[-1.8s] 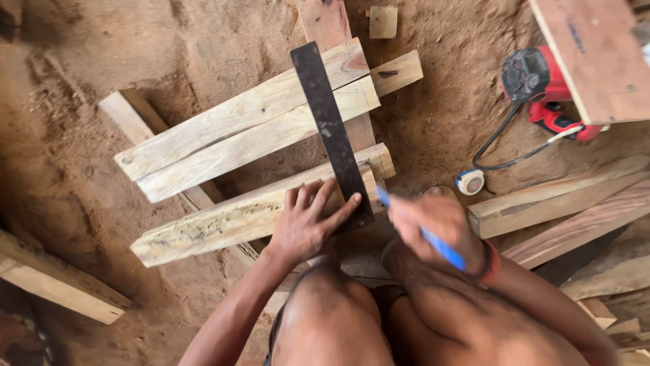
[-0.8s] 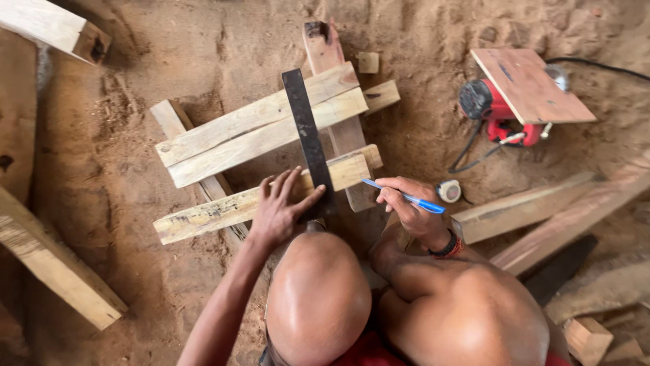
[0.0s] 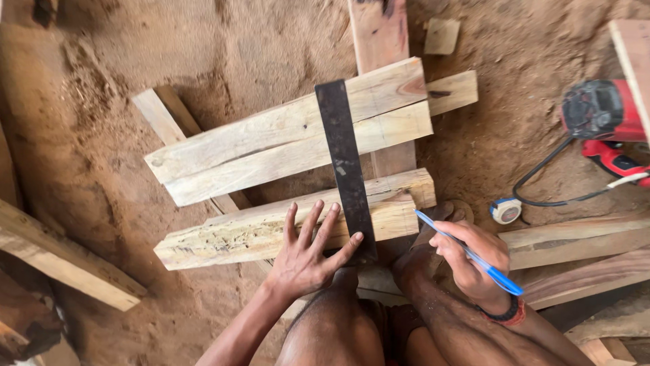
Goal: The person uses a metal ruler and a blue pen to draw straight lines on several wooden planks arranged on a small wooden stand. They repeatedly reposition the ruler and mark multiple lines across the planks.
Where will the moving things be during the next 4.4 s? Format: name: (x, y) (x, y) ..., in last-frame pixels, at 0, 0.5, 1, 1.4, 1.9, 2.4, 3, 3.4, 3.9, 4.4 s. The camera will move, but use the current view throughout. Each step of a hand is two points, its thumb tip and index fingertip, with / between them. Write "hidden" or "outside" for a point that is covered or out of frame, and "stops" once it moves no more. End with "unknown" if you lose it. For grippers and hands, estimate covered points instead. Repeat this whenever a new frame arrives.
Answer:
black metal try square: (346, 171) (343, 168) (347, 166) (347, 166) (345, 161) (348, 164) (357, 189) (374, 274) (462, 321) (459, 218)
blue pen: (470, 254) (446, 271) (425, 265) (420, 263) (402, 268) (409, 264) (433, 298) (471, 327) (502, 294) (461, 229)
pale plank with wormholes: (284, 236) (284, 236) (284, 236) (284, 236) (284, 236) (284, 236) (284, 236) (284, 236) (284, 236) (306, 232)
left hand: (333, 263)/(363, 236) (335, 260)/(365, 233) (347, 259)/(368, 235) (344, 258)/(368, 232) (344, 258)/(370, 232) (345, 259)/(370, 231) (341, 258)/(371, 231) (343, 281)/(355, 271) (365, 281)/(380, 269) (275, 246)/(288, 219)
right hand: (443, 236)/(439, 222) (422, 259)/(416, 240) (403, 258)/(399, 239) (399, 258)/(395, 236) (384, 263)/(384, 238) (390, 258)/(388, 233) (406, 293)/(399, 282) (439, 332)/(456, 304) (467, 295)/(483, 282) (449, 226)/(467, 214)

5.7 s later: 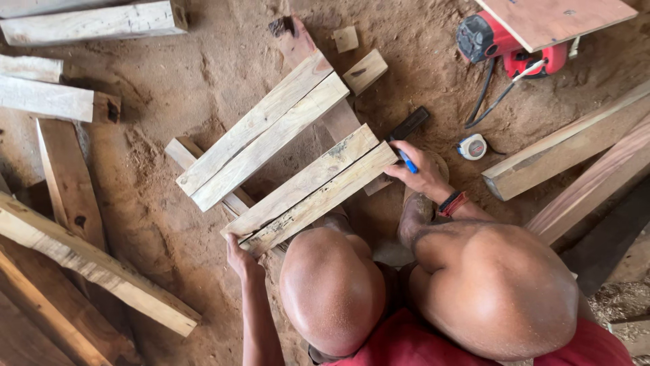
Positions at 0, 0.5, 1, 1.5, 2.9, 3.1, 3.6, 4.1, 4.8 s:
blue pen: (404, 158) (397, 153) (395, 146) (396, 143) (402, 148) (402, 147) (395, 136) stops
pale plank with a dark spot: (302, 183) (297, 177) (301, 178) (299, 177) (293, 181) (293, 181) (298, 177) (291, 161) (291, 161)
left hand: (225, 234)/(238, 234) (225, 223)/(230, 220) (232, 226)/(247, 229) (235, 228)/(247, 233) (235, 239)/(228, 225) (237, 235)/(230, 224) (222, 217)/(228, 221) (227, 222)/(232, 222) (225, 242)/(211, 237)
right hand: (387, 170)/(391, 146) (378, 163)/(387, 134) (375, 158)/(380, 131) (379, 153)/(380, 124) (390, 160)/(382, 136) (387, 160)/(383, 134) (378, 149)/(377, 121) (372, 138)/(379, 116) (376, 139)/(380, 114)

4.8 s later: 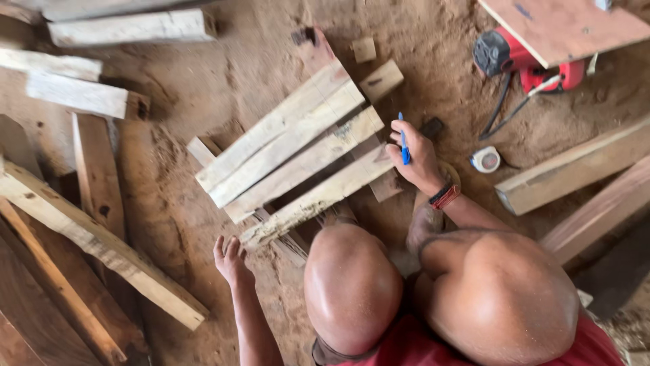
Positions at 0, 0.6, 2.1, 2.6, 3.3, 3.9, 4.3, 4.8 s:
blue pen: (403, 140) (415, 140) (406, 166) (399, 149) (395, 132) (394, 129) stops
pale plank with wormholes: (317, 198) (334, 193) (314, 189) (312, 175) (311, 171) stops
pale plank with a dark spot: (305, 165) (308, 181) (332, 204) (329, 192) (325, 189) stops
left hand: (233, 238)/(220, 232) (225, 236)/(222, 231) (264, 246)/(255, 238) (262, 232)/(254, 224) (261, 225)/(244, 214) (259, 225)/(243, 216) stops
right hand: (387, 145)/(392, 120) (396, 145)/(403, 119) (394, 181)/(395, 142) (392, 163)/(392, 125) (387, 157)/(386, 107) (388, 154)/(385, 103) stops

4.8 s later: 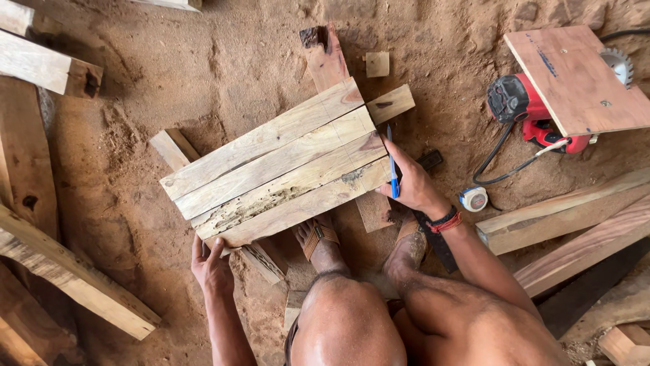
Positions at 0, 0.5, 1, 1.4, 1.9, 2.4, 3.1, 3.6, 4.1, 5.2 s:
black metal try square: (440, 247) (440, 247) (440, 247) (440, 247) (414, 198) (442, 233) (324, 299) stops
blue pen: (392, 163) (396, 169) (396, 168) (401, 174) (436, 228) (461, 254) hidden hidden (429, 213) (359, 114)
blue and white tape measure: (472, 198) (472, 198) (472, 198) (472, 198) (472, 198) (472, 198) (453, 203) (473, 212) (416, 209) (360, 115)
left hand: (220, 240)/(203, 226) (218, 236)/(209, 228) (217, 237)/(207, 230) (223, 233)/(211, 229) (334, 211)/(315, 171) (339, 210)/(331, 179) (313, 273)/(307, 261) (342, 252)/(339, 238) (392, 223)/(396, 211) (169, 220)/(169, 225)
right hand: (379, 187)/(388, 138) (376, 181)/(392, 144) (380, 182)/(391, 145) (382, 184)/(395, 147) (420, 227)/(436, 210) (437, 245)/(450, 224) (404, 222)/(410, 203) (435, 200)/(434, 182) (422, 209)/(406, 194) (342, 128)/(360, 112)

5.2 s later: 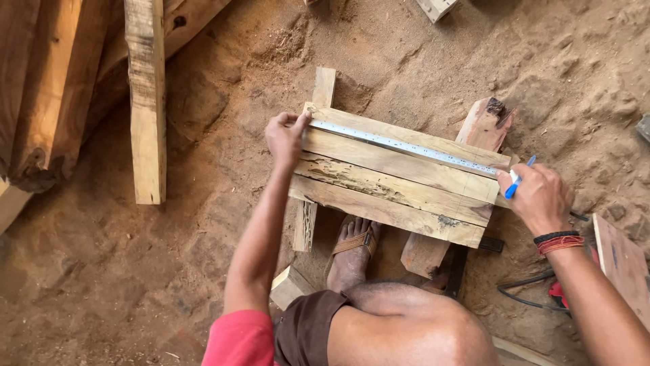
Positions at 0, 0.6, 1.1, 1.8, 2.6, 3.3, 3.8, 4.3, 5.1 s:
blue pen: (519, 178) (517, 174) (382, 113) (383, 113) (404, 117) (401, 118) (523, 143) (537, 198) (558, 284)
blue and white tape measure: (513, 179) (507, 183) (506, 173) (506, 173) (506, 173) (506, 173) (513, 175) (479, 182) (525, 295)
left hand: (301, 116)/(292, 119) (486, 211)/(481, 170) (477, 206)/(477, 165) (480, 203)/(479, 162) (484, 201)/(481, 160) (483, 200)/(480, 159) (494, 207)/(491, 165) (447, 190)/(449, 170) (472, 266)/(508, 229)
right hand: (499, 176)/(516, 178) (494, 174)/(516, 166) (361, 109)/(354, 114) (361, 116)/(359, 119) (381, 119)/(379, 123) (379, 120)/(377, 121) (501, 146)/(521, 135) (465, 180)/(484, 170) (513, 290)/(541, 294)

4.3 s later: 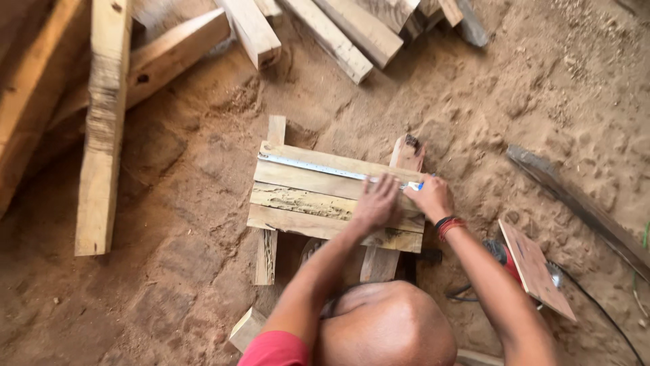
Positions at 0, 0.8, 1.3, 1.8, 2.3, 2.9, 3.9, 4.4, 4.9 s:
black metal try square: (427, 256) (427, 256) (422, 269) (453, 287) (399, 275) (304, 185) (297, 180) stops
blue pen: (461, 193) (494, 262) (445, 283) (458, 307) (419, 273) (417, 170) (344, 177) stops
blue and white tape measure: (415, 187) (476, 279) hidden hidden hidden hidden (438, 284) stops
left hand: (393, 198)/(392, 183) (419, 250)/(439, 213) (344, 240)/(353, 192) (367, 260)/(366, 217) (357, 267)/(379, 244) (285, 242)/(285, 222) (277, 236)/(299, 205) stops
right hand: (405, 187)/(418, 178) (462, 275)/(485, 274) (423, 295)/(439, 294) (438, 299)/(455, 297) (427, 295)/(414, 274) (420, 203)/(413, 177) (323, 229)/(339, 178) stops

